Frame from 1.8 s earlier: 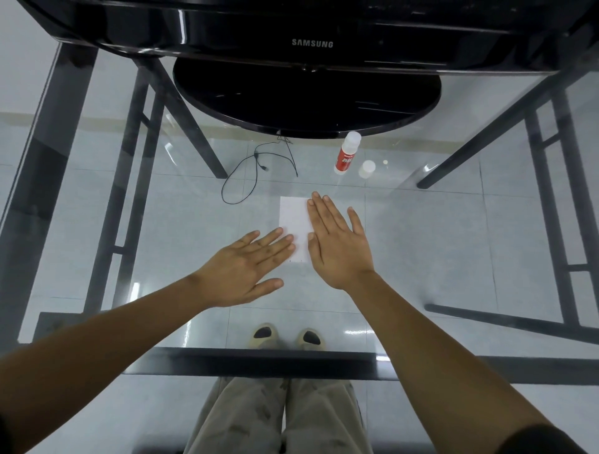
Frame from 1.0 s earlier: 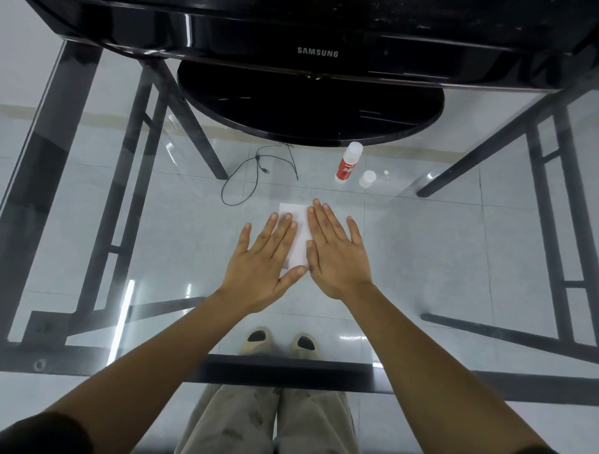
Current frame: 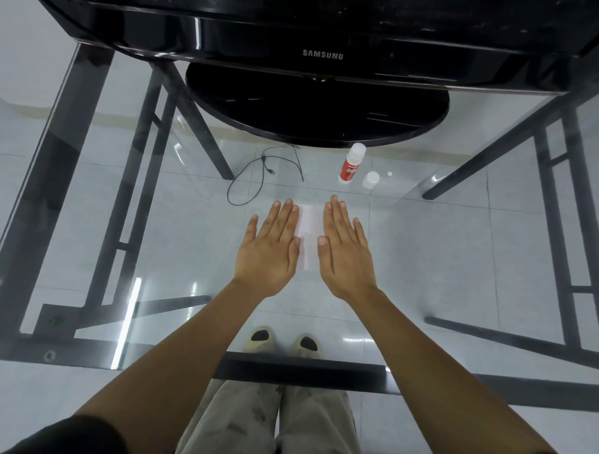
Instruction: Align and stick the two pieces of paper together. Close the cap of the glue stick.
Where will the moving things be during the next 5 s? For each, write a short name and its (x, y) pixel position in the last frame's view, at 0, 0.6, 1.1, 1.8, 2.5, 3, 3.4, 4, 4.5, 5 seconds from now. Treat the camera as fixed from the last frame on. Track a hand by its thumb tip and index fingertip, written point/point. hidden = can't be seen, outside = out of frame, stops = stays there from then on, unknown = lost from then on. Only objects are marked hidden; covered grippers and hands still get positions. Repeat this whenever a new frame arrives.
red and white glue stick: (352, 164) (352, 164) (352, 164) (352, 164) (352, 164) (347, 149) (322, 110) (306, 76) (330, 61) (314, 51)
left hand: (295, 236)/(290, 204) (294, 237)/(291, 204) (294, 237)/(290, 204) (296, 235)/(288, 201) (356, 178)/(345, 154) (351, 160)/(343, 157) (331, 125)/(327, 113) (308, 117)/(248, 86) (308, 134)/(280, 96) (268, 75)/(282, 138)
right hand: (321, 235)/(330, 202) (314, 252)/(318, 218) (315, 240)/(312, 208) (326, 237)/(340, 206) (363, 234)/(384, 207) (368, 222)/(385, 200) (391, 151)/(398, 132) (298, 34)/(302, 48) outside/(330, 46) outside

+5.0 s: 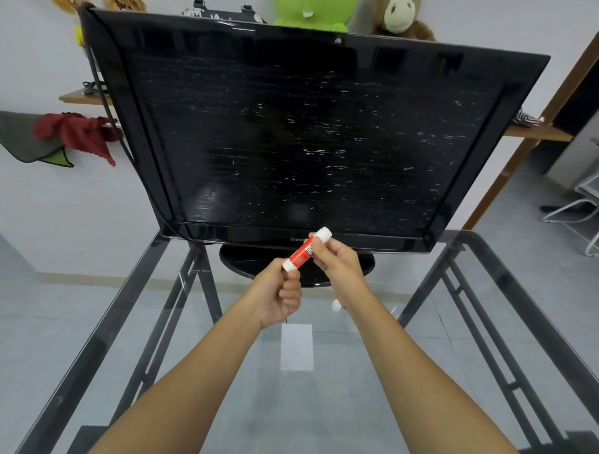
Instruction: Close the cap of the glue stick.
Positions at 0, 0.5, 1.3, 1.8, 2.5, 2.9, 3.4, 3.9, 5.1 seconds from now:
red and white glue stick: (305, 251) (306, 247) (300, 258) (308, 254) (308, 266) (299, 272) (296, 278) (306, 271) (311, 279)
white glue stick cap: (336, 305) (336, 305) (336, 305) (336, 305) (336, 305) (336, 305) (337, 295) (332, 256) (330, 268)
left hand: (288, 255)/(295, 274) (284, 252)/(293, 268) (285, 261)/(288, 282) (298, 267)/(296, 265) (306, 281)/(295, 263) (295, 287)/(285, 274) (293, 294)/(284, 279) (302, 286)/(295, 271) (308, 294)/(302, 279)
right hand: (312, 241)/(305, 238) (314, 238)/(306, 238) (306, 247)/(300, 245) (318, 243)/(308, 245) (314, 255)/(309, 256) (332, 292)/(336, 281) (336, 297)/(337, 284) (331, 259)/(333, 249) (315, 278)/(317, 272)

